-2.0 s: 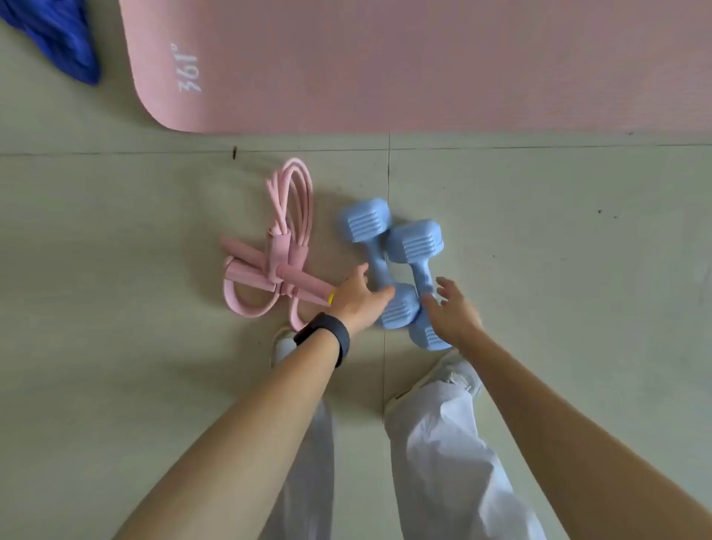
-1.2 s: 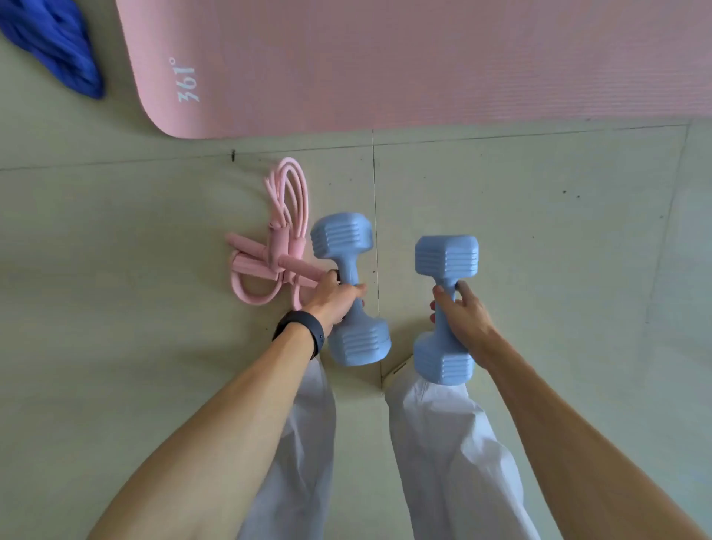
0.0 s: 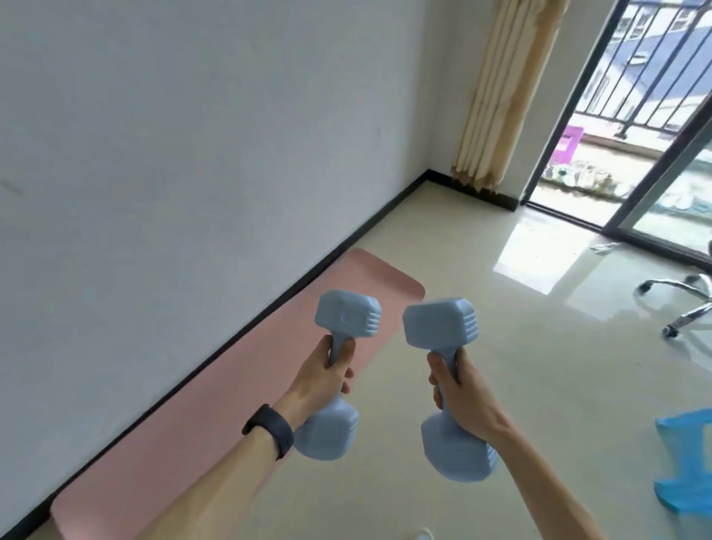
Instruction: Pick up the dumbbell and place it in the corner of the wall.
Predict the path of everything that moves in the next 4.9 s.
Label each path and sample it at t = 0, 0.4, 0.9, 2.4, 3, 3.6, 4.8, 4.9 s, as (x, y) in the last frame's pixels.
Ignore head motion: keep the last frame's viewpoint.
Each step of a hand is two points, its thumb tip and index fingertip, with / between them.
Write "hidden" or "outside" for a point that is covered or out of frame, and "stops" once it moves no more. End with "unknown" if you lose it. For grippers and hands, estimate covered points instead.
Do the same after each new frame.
light blue dumbbell: (337, 371) (432, 251) (466, 136) (506, 115) (502, 173) (487, 211) (493, 207) (493, 208)
light blue dumbbell: (449, 386) (550, 251) (555, 156) (553, 116) (532, 175) (509, 216) (507, 209) (507, 209)
left hand: (352, 337)/(348, 352) (447, 215)/(442, 238) (481, 109)/(476, 125) (515, 102)/(512, 108) (510, 168)/(506, 169) (493, 207)/(491, 207) (497, 203)/(494, 203) (498, 198)/(496, 200)
right hand: (431, 354)/(436, 366) (541, 222)/(541, 239) (552, 133)/(549, 146) (550, 105)/(549, 111) (530, 168)/(531, 171) (507, 210)/(507, 213) (507, 206)/(507, 209) (511, 199)/(509, 202)

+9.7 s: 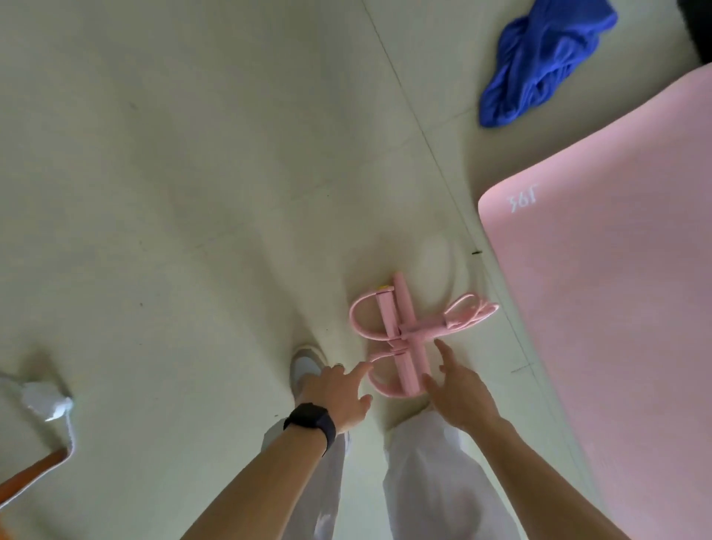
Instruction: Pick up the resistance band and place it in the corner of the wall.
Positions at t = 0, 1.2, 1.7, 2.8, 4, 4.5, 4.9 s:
pink pedal resistance band: (408, 333) hidden hidden hidden hidden hidden outside

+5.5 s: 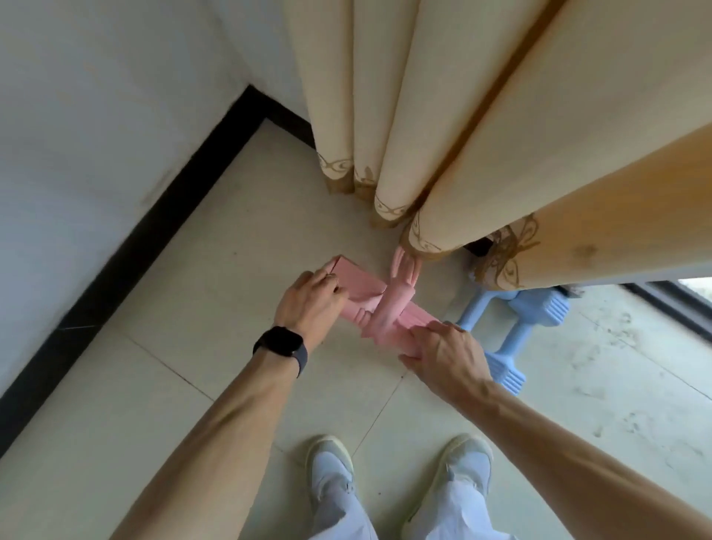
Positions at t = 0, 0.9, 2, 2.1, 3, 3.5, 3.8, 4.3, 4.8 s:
light blue dumbbell: (517, 338) (517, 338) (517, 338) (517, 338) (517, 338) (517, 338) (517, 338) (517, 338) (582, 381)
pink pedal resistance band: (387, 308) (396, 265) (401, 291) (401, 290) (396, 283) stops
left hand: (315, 326)/(327, 321) (338, 271)/(346, 270) (349, 255)/(348, 254) (348, 262)/(333, 253) (370, 288)/(373, 299) (371, 369)/(358, 345) (372, 389)/(372, 333) (478, 398)/(477, 365) (470, 375)/(486, 339)
right hand: (400, 352)/(414, 339) (407, 306)/(413, 287) (444, 298)/(453, 271) (441, 300)/(454, 270) (452, 316)/(460, 279) (451, 387)/(448, 343) (501, 429)/(490, 373) (575, 416)/(581, 402) (558, 377)/(566, 386)

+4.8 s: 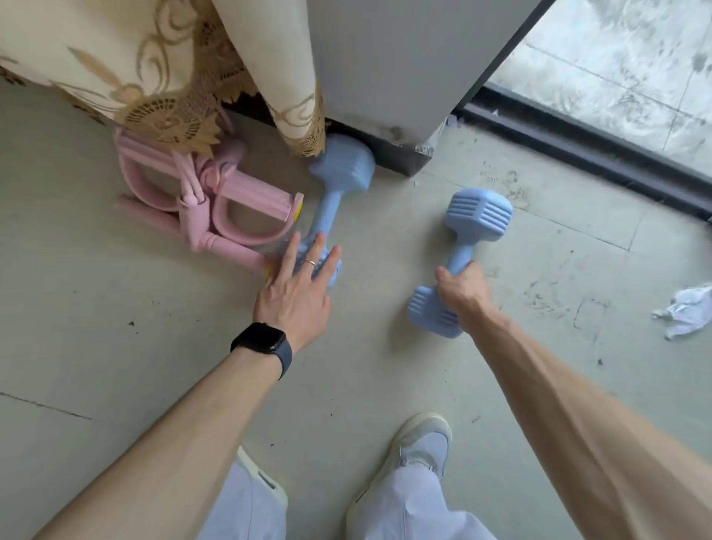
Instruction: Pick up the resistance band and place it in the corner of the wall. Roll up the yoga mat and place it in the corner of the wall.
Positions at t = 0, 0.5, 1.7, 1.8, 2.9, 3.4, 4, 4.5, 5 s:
light blue dumbbell: (458, 263) (393, 240) hidden hidden hidden hidden hidden hidden hidden
left hand: (322, 292)/(333, 243) (304, 282)/(321, 244) unknown
right hand: (437, 266)/(453, 274) (370, 244)/(381, 251) unknown

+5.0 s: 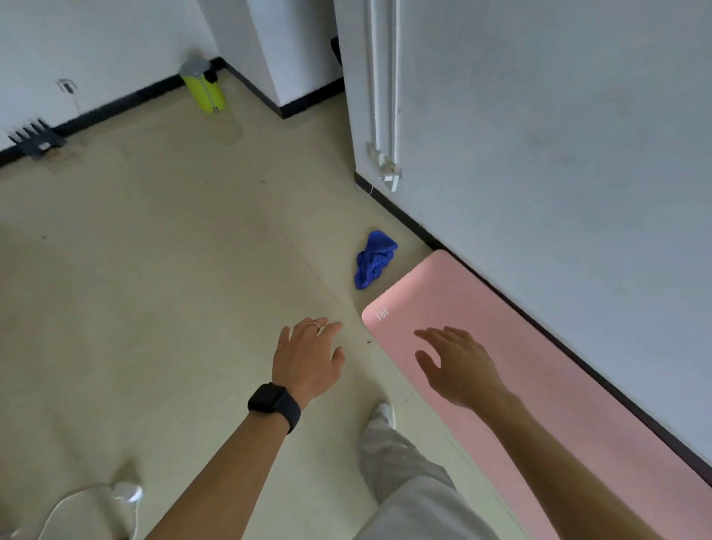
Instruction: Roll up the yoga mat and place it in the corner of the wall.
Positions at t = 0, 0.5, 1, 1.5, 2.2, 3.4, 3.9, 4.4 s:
pink yoga mat: (534, 406) (534, 406) (534, 406) (534, 406) (442, 326) (426, 318) (427, 325) (436, 337)
left hand: (338, 343)/(338, 319) (351, 265)/(355, 258) (359, 278)/(362, 274) (373, 305)/(372, 294) (387, 316)/(400, 305) (412, 330)/(416, 313) (415, 329)/(411, 323) (423, 341)/(422, 325)
right hand: (418, 349)/(416, 327) (392, 287)/(399, 280) (388, 295)/(396, 295) (387, 316)/(395, 315) (410, 291)/(415, 299) (431, 312)/(437, 318) (435, 314)/(446, 325) (446, 332)/(457, 344)

